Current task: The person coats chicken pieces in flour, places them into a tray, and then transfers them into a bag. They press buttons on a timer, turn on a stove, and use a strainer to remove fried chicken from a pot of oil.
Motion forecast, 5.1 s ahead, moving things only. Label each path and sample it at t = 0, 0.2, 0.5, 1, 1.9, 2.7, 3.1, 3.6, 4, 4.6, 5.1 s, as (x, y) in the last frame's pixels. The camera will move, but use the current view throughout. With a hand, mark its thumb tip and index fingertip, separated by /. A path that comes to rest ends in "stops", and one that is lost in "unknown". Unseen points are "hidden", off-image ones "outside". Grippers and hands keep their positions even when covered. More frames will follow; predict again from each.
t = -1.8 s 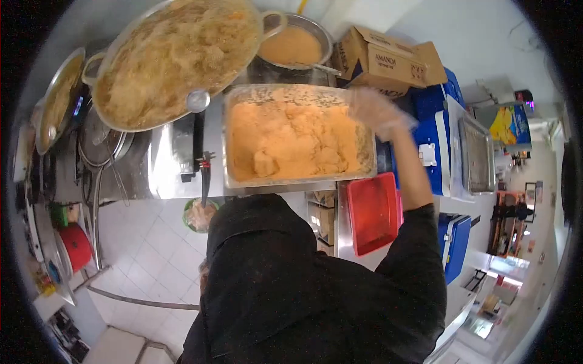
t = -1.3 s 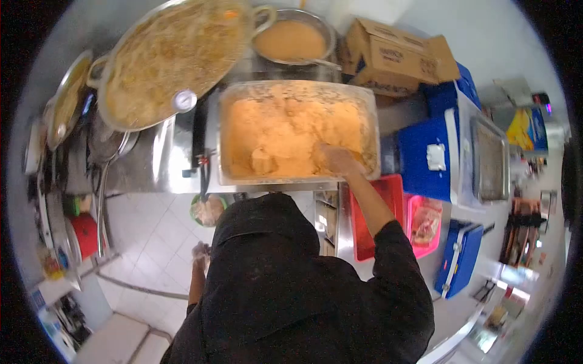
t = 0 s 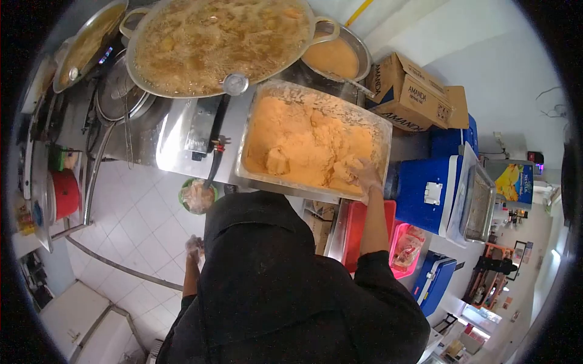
flour-coated chicken piece: (346, 170) (336, 173) (342, 174) (334, 67) hidden hidden hidden hidden hidden hidden hidden
left hand: (195, 235)/(200, 239) (194, 237)/(199, 241) (194, 236)/(200, 239) (188, 233)/(193, 237) (184, 250)/(193, 250) (199, 152)/(206, 154) (200, 155)/(204, 155) (196, 156)/(200, 158) (198, 156)/(201, 158) (176, 206)/(185, 213) (193, 250)/(206, 253)
right hand: (350, 167)/(355, 158) (331, 175)/(341, 159) (337, 172)/(345, 158) (344, 77)/(343, 52) outside (358, 181)/(360, 175) (361, 175)/(364, 172) (358, 174)/(361, 172) (360, 174)/(363, 171) (328, 158)/(327, 153) (316, 158)/(320, 155)

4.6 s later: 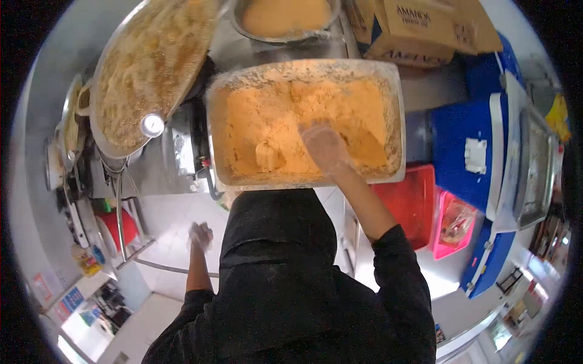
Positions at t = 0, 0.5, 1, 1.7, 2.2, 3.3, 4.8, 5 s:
flour-coated chicken piece: (269, 156) (269, 156) (264, 160) (327, 125) (121, 99) hidden hidden hidden
flour-coated chicken piece: hidden hidden hidden hidden hidden (354, 135) (246, 133) (244, 94)
left hand: (195, 222)/(204, 226) (226, 253)/(238, 254) (202, 242)/(213, 241) (213, 245)/(223, 249) (216, 245)/(228, 245) (203, 238)/(215, 243) (219, 250)/(232, 252) (214, 244)/(228, 247)
right hand: (315, 139)/(314, 133) (304, 142)/(309, 137) (250, 168)/(265, 160) (302, 133)/(318, 111) (104, 129)/(110, 98) (349, 132)/(356, 121) (244, 139)/(257, 124) (247, 101)/(256, 82)

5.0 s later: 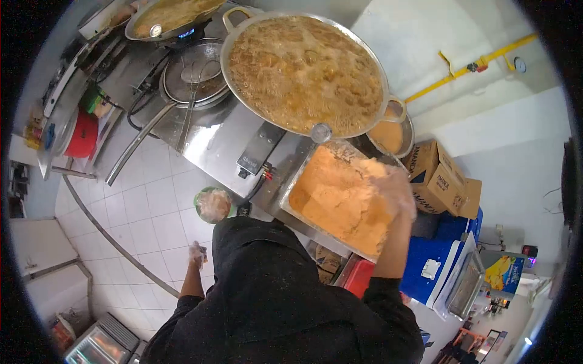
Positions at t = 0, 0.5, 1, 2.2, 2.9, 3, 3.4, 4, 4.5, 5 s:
flour-coated chicken piece: (373, 173) (348, 94) hidden hidden hidden hidden hidden hidden hidden hidden
flour-coated chicken piece: hidden hidden hidden (335, 177) (379, 190) (385, 160) (283, 51) hidden hidden hidden
left hand: (194, 239)/(204, 250) (193, 240)/(204, 249) (197, 248)/(203, 256) (196, 247)/(202, 257) (197, 246)/(202, 255) (197, 246)/(201, 253) (189, 239)/(201, 247) (200, 256)/(206, 263) (188, 210)/(196, 223) (199, 245)/(204, 254)
right hand: (375, 179)/(382, 172) (346, 92)/(354, 83) (396, 173)/(399, 167) (329, 179)/(334, 173) (384, 184)/(389, 177) (390, 157)/(396, 149) (288, 44)/(295, 35) (377, 129)/(378, 126) (345, 205)/(356, 199) (354, 211)/(365, 207)

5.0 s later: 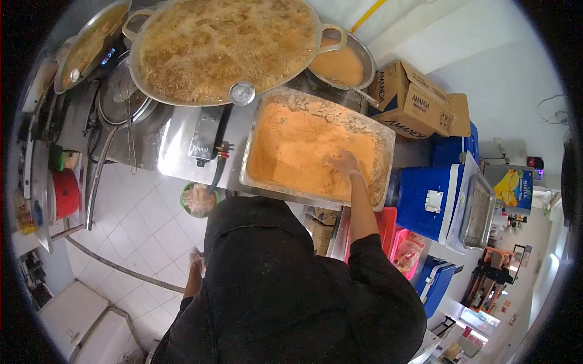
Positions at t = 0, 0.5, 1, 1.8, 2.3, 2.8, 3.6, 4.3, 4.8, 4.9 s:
flour-coated chicken piece: (334, 164) (322, 158) (360, 139) (229, 3) hidden hidden hidden hidden hidden hidden
flour-coated chicken piece: hidden hidden hidden hidden (321, 159) (319, 183) (346, 166) (207, 14) hidden hidden
left hand: (193, 245)/(200, 253) (181, 222)/(189, 230) (184, 237)/(192, 246) (190, 258)/(200, 261) (180, 232)/(189, 240) (182, 224)/(193, 234) (180, 230)/(191, 240) (190, 252)/(201, 257) (192, 243)/(200, 249) (185, 236)/(191, 242)
right hand: (325, 161)/(339, 152) (318, 159)/(328, 152) (361, 132)/(367, 130) outside (313, 167)/(326, 161) (309, 172)/(313, 175) (348, 160)/(352, 157) outside (305, 99)/(308, 94) (323, 134)/(327, 125)

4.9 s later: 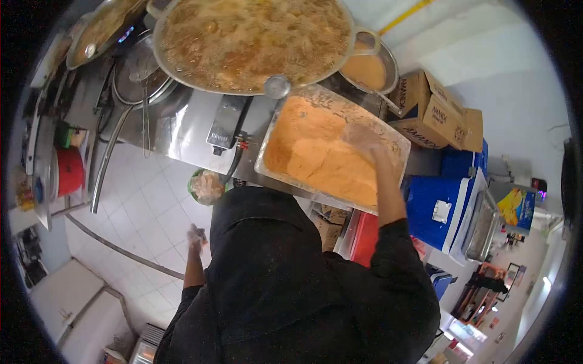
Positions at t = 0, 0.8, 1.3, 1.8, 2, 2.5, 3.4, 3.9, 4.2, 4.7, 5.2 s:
red and clear plastic bag of chicken: (409, 261) (409, 261) (409, 261) (409, 261) (409, 261) (409, 261) (407, 256) (399, 267) (372, 255) (374, 253) (381, 258)
red and clear plastic bag of chicken: hidden hidden hidden hidden hidden (419, 260) (419, 260) (419, 260) (419, 260) (412, 258) (428, 275)
left hand: (193, 223)/(198, 230) (197, 224)/(207, 235) (315, 173)/(316, 164) (351, 138)/(341, 140) (326, 138)/(319, 131) (309, 148)/(305, 144) (359, 241)/(348, 241) (364, 255)/(357, 251) (362, 263)/(356, 260) (373, 262)/(367, 258) (373, 277)/(376, 272)
right hand: (345, 135)/(349, 126) (330, 176)/(333, 160) (361, 165)/(360, 164) (362, 164)/(361, 163) (368, 158)/(369, 159) (343, 166)/(347, 161) (419, 264)/(421, 262) (410, 284)/(411, 283) (388, 265)/(387, 264) (408, 273)/(408, 277) (441, 279)/(440, 280)

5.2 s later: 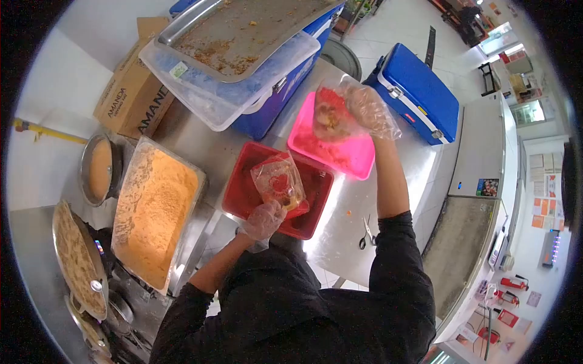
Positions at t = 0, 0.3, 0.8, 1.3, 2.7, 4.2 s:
red and clear plastic bag of chicken: (280, 185) (291, 191) stops
red and clear plastic bag of chicken: (335, 114) (345, 139) (346, 133) (352, 137) (359, 140) (337, 123)
black-handled scissors: (367, 235) (367, 235) (367, 235) (361, 228) (372, 152) (370, 235)
left hand: (283, 220)/(279, 212) (353, 138)/(350, 100) (368, 116)/(363, 114) (366, 121)/(373, 118) (384, 142)/(383, 143) (344, 109)/(337, 107)
right hand: (345, 94)/(349, 94) (353, 120)/(355, 116) (374, 242)/(379, 241) (360, 237)/(361, 231) (375, 158)/(378, 147) (376, 203)/(375, 205)

